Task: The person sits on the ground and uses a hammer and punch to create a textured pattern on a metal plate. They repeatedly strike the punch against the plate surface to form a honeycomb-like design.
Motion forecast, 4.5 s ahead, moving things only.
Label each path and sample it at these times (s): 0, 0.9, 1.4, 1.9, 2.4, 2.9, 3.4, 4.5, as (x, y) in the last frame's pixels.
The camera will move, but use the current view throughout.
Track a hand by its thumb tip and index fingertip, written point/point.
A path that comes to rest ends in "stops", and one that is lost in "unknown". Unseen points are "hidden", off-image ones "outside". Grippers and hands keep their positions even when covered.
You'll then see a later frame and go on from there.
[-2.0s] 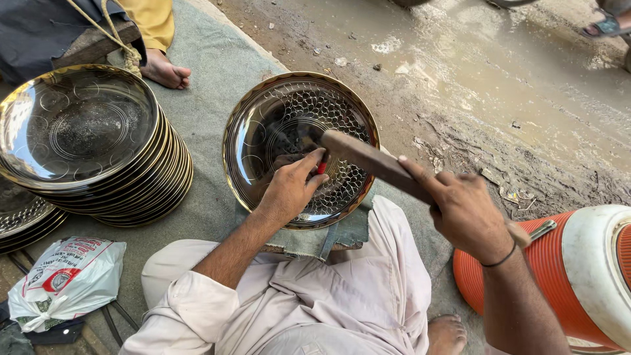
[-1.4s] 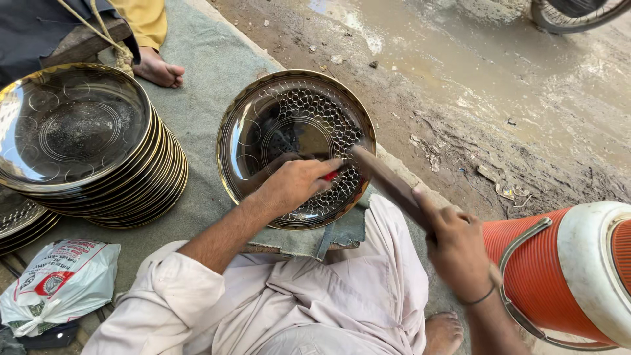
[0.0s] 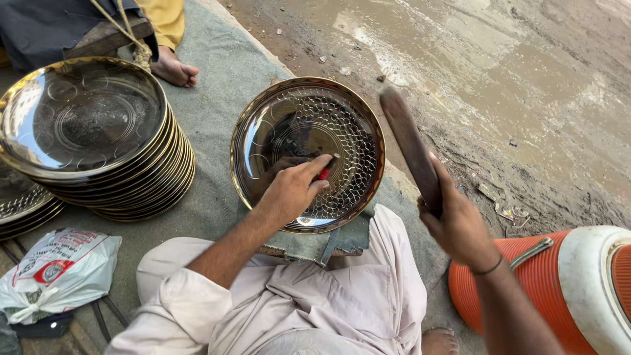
dark wooden mallet stick: (422, 173) (406, 234) (402, 252) (421, 198) (377, 154) (389, 174) (403, 258) (368, 151)
red-handled metal punch: (327, 169) (346, 191) (338, 174) (338, 176) (304, 170) (326, 170) (336, 195) (299, 172)
left hand: (330, 183)/(329, 154) (339, 206)/(363, 185) (333, 191)/(349, 162) (333, 189)/(348, 162) (313, 181)/(301, 158) (324, 185)/(328, 154) (326, 210)/(351, 193) (310, 181)/(297, 160)
right hand: (428, 210)/(424, 162) (409, 273)/(424, 227) (401, 285)/(421, 244) (409, 231)/(425, 190) (396, 168)/(359, 138) (402, 211)/(401, 157) (391, 282)/(417, 249) (391, 165)/(357, 123)

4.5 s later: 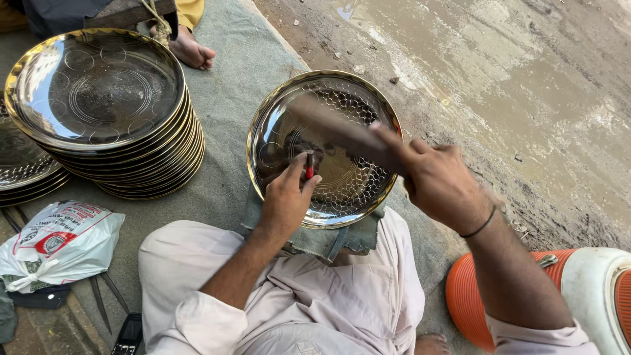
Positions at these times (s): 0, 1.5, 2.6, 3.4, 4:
dark wooden mallet stick: (385, 153) (414, 236) (389, 167) (394, 268) (405, 193)
red-handled metal punch: (310, 168) (334, 172) (300, 177) (335, 203) (314, 173)
left hand: (320, 178)/(309, 156) (334, 189)/(341, 158) (312, 184)/(300, 170) (328, 215)/(350, 199) (318, 188)/(315, 158)
right hand: (406, 170)/(377, 124) (404, 268)/(433, 235) (383, 165)/(352, 132) (385, 295)/(410, 259) (412, 207)/(400, 168)

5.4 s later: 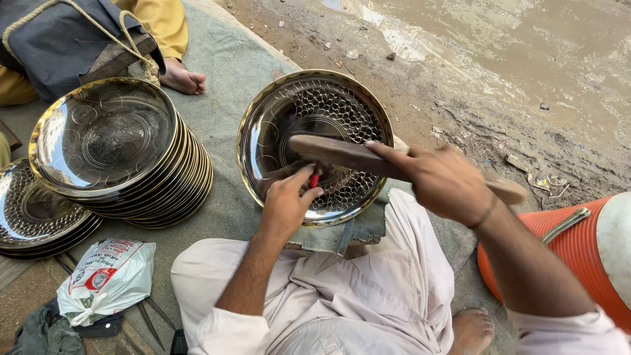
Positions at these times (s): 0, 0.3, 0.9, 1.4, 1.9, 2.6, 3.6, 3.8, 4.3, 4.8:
dark wooden mallet stick: (404, 166) (419, 213) (399, 186) (393, 160) (398, 150) (416, 227) (420, 204) (425, 243) (456, 249) (426, 236)
red-handled metal punch: (315, 177) (336, 189) (298, 175) (296, 178) (337, 176) (360, 193) (361, 186) (366, 201) (373, 199) (368, 194)
left hand: (321, 191)/(313, 166) (332, 205)/(343, 179) (311, 186)/(295, 162) (310, 186)/(290, 172) (341, 191)/(340, 161) (354, 203)/(367, 182) (361, 199)/(368, 174) (360, 212)/(376, 194) (362, 208)/(383, 193) (365, 205)/(382, 185)
right hand: (407, 174)/(373, 134) (412, 247)/(433, 202) (406, 218)/(419, 178) (388, 160)/(351, 142) (390, 188)/(413, 153) (426, 259)/(429, 217) (431, 232)/(431, 188) (430, 276)/(443, 234) (436, 278)/(469, 246) (430, 267)/(450, 227)

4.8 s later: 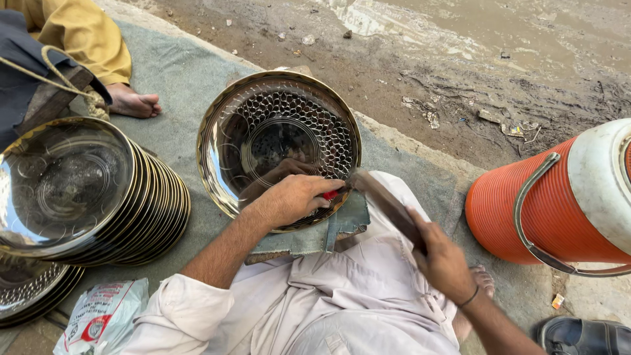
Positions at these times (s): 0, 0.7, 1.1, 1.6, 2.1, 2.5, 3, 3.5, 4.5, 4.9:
dark wooden mallet stick: (402, 219) (368, 125) (404, 176) (440, 226) (416, 190) (392, 134) (373, 131) (421, 202) (338, 128) (324, 117)
red-handled metal punch: (332, 194) (294, 178) (320, 183) (338, 193) (320, 185) (294, 177) (296, 175) (326, 184) (279, 185) (279, 186)
left hand: (332, 206)/(344, 181) (306, 191)/(289, 167) (323, 200)/(321, 168) (333, 205)/(348, 182) (322, 195)/(327, 166) (304, 189)/(287, 165) (307, 188)/(293, 164) (329, 197)/(338, 168) (293, 192)/(274, 173) (294, 190)/(274, 174)
right hand: (413, 248)/(423, 205) (394, 154)/(359, 108) (417, 214)/(398, 160) (420, 253)/(449, 213) (421, 211)/(407, 169) (401, 140)/(353, 120) (393, 143)/(346, 107) (424, 237)/(434, 188) (353, 135)/(291, 108) (352, 126)/(294, 97)

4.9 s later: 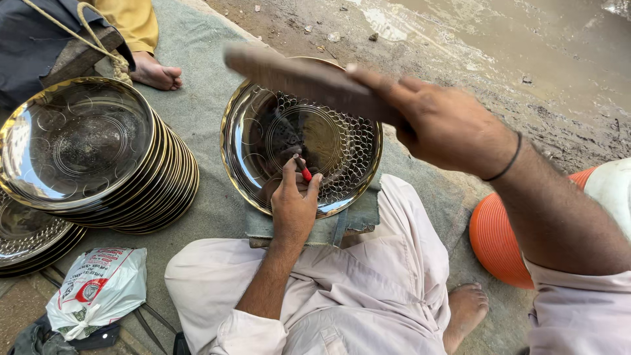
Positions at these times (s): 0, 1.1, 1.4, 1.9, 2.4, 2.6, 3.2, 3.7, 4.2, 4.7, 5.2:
dark wooden mallet stick: (375, 106) (444, 229) (417, 221) (407, 144) (387, 143) (417, 153) (429, 214) (434, 210) (425, 150) (384, 124) (357, 169)
red-handled metal punch: (305, 171) (353, 192) (344, 178) (305, 169) (290, 184) (313, 161) (340, 182) (340, 172) (321, 161) (297, 168) (269, 173)
left hand: (319, 177)/(302, 159) (341, 202)/(370, 190) (339, 192)/(360, 170) (315, 180)/(302, 156) (304, 181)/(285, 182) (320, 175)/(312, 149) (333, 196)/(354, 175) (336, 184)/(351, 160) (325, 175)/(322, 145) (312, 174)/(294, 160) (286, 173)/(267, 156)
right hand: (400, 119)/(351, 82) (422, 259)/(447, 222) (419, 245)/(433, 209) (417, 156)/(383, 110) (380, 152)/(331, 131) (431, 185)/(420, 124) (418, 251)/(433, 210) (419, 246)/(446, 209) (418, 186)/(419, 140) (402, 140)/(368, 87) (367, 200)/(371, 166)

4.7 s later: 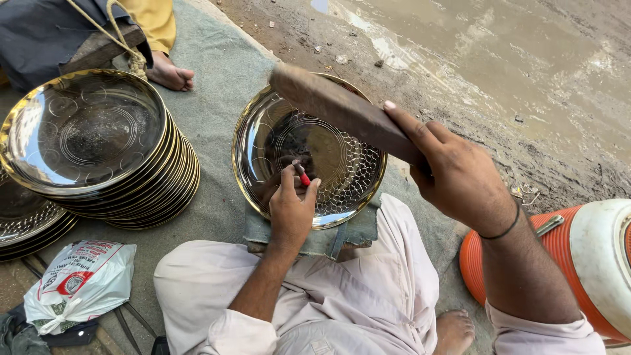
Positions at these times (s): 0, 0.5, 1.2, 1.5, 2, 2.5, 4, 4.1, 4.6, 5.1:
dark wooden mallet stick: (394, 140) (360, 182) (405, 263) (420, 241) (399, 218) (397, 229) (391, 151) (400, 159) (416, 175) (413, 221)
red-handled metal punch: (303, 176) (278, 177) (322, 158) (337, 172) (335, 176) (332, 173) (308, 171) (307, 172) (347, 168) (350, 176)
left hand: (317, 183)/(301, 167) (293, 179)/(277, 161) (325, 175)/(326, 143) (332, 185)/(348, 161) (332, 188)/(348, 163) (329, 185)/(342, 161) (322, 177)/(305, 160) (322, 174)/(304, 158) (348, 180)/(360, 150) (345, 186)/(362, 163)
right hand: (409, 156)/(384, 105) (367, 213)/(374, 180) (387, 262)/(393, 255) (415, 246)/(413, 229) (384, 244)/(397, 219) (394, 253)/(404, 221) (394, 161)/(356, 124) (409, 166)/(367, 133) (426, 211)/(420, 156) (416, 250)/(442, 203)

